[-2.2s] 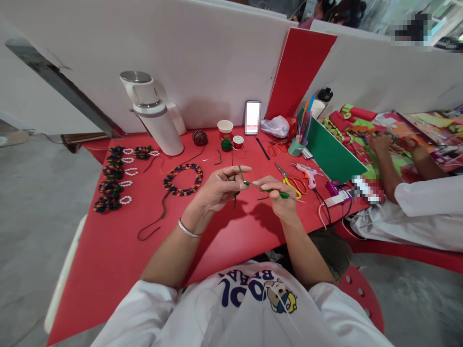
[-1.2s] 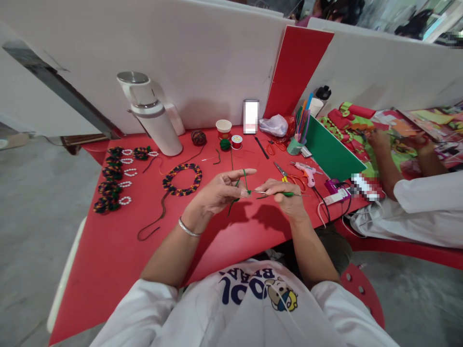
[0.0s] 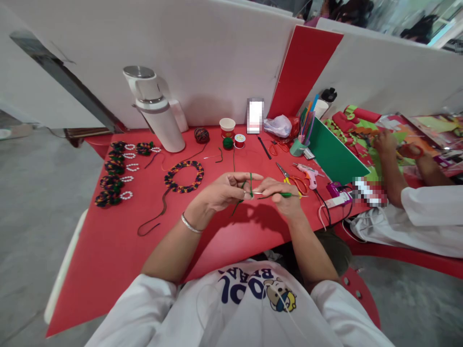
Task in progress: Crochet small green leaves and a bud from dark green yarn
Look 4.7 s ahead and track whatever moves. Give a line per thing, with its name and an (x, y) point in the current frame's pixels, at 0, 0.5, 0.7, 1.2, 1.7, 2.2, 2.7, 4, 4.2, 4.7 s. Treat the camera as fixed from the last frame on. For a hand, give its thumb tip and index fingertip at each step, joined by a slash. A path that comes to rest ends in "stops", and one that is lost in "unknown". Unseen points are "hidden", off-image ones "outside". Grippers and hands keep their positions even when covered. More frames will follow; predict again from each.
green-handled crochet hook: (282, 195) (251, 181) (241, 172) (244, 168) (238, 180) (249, 163) (249, 163) (252, 164) stops
dark green crochet piece in progress: (251, 194) (232, 174) (222, 166) (218, 160) (221, 160) (218, 163) (215, 169) stops
left hand: (252, 197)/(262, 180) (234, 177)/(235, 159) (225, 169)/(225, 152) (218, 160)/(216, 148) (223, 164)/(219, 150) (218, 166)/(219, 154) (216, 170)/(220, 158) stops
right hand: (272, 202)/(262, 196) (232, 180)/(232, 178) (222, 170)/(223, 169) (226, 165)/(223, 161) (224, 169)/(218, 166) (232, 164)/(229, 165) (234, 168)/(231, 170) stops

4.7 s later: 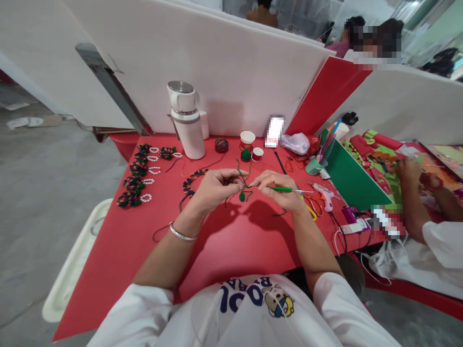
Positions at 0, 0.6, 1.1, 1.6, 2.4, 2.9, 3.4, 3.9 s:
green-handled crochet hook: (281, 189) (263, 208) (277, 202) (278, 195) (278, 198) (278, 198) (274, 201) (282, 190)
dark green crochet piece in progress: (246, 186) (248, 180) (247, 186) (251, 187) (251, 182) (252, 180) (255, 184) (252, 190)
left hand: (246, 188)/(248, 177) (249, 182)/(247, 169) (246, 188)/(248, 176) (253, 191)/(254, 177) (251, 184)/(250, 170) (253, 183)/(250, 169) (257, 187)/(251, 162) (253, 190)/(252, 170)
right hand: (260, 190)/(258, 193) (249, 195)/(245, 193) (260, 199)/(254, 200) (263, 191)/(259, 192) (264, 194)/(260, 193) (264, 192)/(258, 191) (260, 194)/(255, 190) (269, 192)/(260, 193)

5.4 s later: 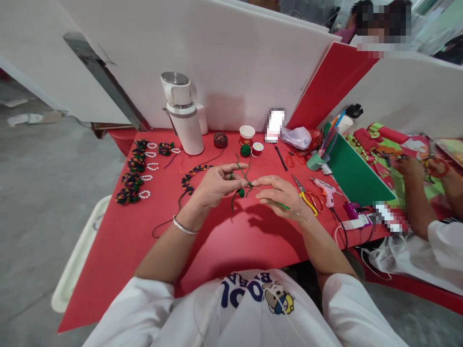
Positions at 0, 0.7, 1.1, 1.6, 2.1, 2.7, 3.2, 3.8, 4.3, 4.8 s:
green-handled crochet hook: (281, 204) (276, 195) (272, 200) (266, 204) (273, 192) (273, 202) (278, 206) (275, 202) (277, 202) (282, 204)
left hand: (250, 184)/(247, 166) (255, 184)/(253, 167) (256, 186)/(251, 163) (257, 183)/(251, 161) (256, 184)/(250, 159) (253, 185)/(254, 165) stops
right hand: (260, 202)/(255, 200) (260, 192)/(253, 189) (255, 194)/(249, 191) (253, 192)/(248, 184) (257, 186)/(250, 183) (256, 198)/(252, 190) (259, 202)/(256, 193) (258, 196)/(255, 189) (258, 199)/(255, 191) (262, 201)/(261, 192)

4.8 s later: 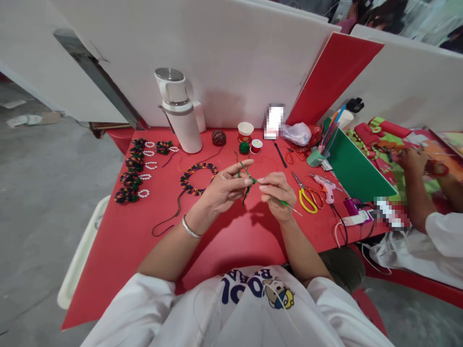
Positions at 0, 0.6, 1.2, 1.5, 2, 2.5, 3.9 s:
green-handled crochet hook: (281, 200) (283, 204) (288, 191) (279, 189) (276, 194) (280, 188) (271, 206)
dark green crochet piece in progress: (253, 180) (251, 182) (252, 190) (255, 186) (254, 180) (255, 181) (250, 177)
right hand: (260, 198)/(259, 189) (261, 200)/(259, 194) (275, 195)/(266, 195) (267, 188)/(258, 184) (260, 188)/(255, 183) (267, 188)/(260, 184) (251, 195)/(248, 193)

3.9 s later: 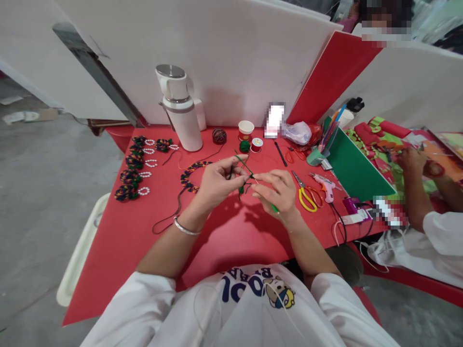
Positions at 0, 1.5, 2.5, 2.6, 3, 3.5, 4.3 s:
green-handled crochet hook: (272, 204) (277, 193) (279, 197) (282, 195) (288, 186) (269, 201) (286, 185)
dark green crochet piece in progress: (251, 175) (252, 179) (250, 179) (250, 179) (250, 186) (252, 176) (250, 188)
left hand: (251, 179)/(249, 158) (253, 176)/(252, 162) (251, 181)/(252, 160) (251, 181)/(252, 161) (251, 186)/(256, 170) (254, 179)/(254, 159) (250, 190)/(258, 172)
right hand: (252, 193)/(249, 191) (261, 187)/(254, 185) (258, 195)/(252, 187) (260, 195)/(254, 188) (273, 189)/(263, 189) (252, 190)/(249, 181) (274, 191)/(264, 190)

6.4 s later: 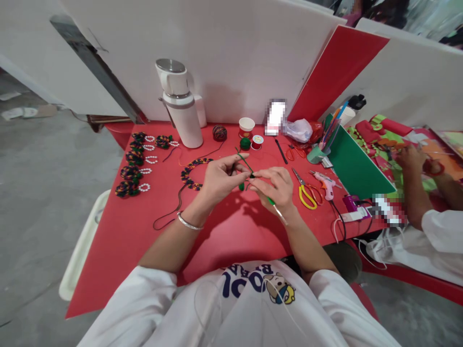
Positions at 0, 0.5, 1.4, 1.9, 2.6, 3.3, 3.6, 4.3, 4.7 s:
green-handled crochet hook: (270, 200) (283, 192) (276, 191) (270, 201) (290, 191) (278, 200) (286, 197) (279, 189) (287, 187)
dark green crochet piece in progress: (252, 175) (252, 179) (254, 181) (257, 179) (251, 186) (256, 180) (251, 180) (257, 185) (259, 180)
left hand: (253, 176)/(251, 158) (250, 179)/(252, 164) (257, 181)/(255, 160) (258, 180)/(259, 161) (251, 187)/(258, 172) (256, 183)/(260, 167) (251, 183)/(257, 168) (257, 186)/(263, 170) (259, 184)/(259, 166)
right hand: (250, 189)/(247, 184) (263, 191)/(255, 189) (260, 186)/(254, 183) (254, 189)/(250, 184) (274, 192)/(265, 190) (258, 192)/(253, 185) (264, 195)/(260, 187) (270, 187)/(264, 183) (275, 182)/(266, 180)

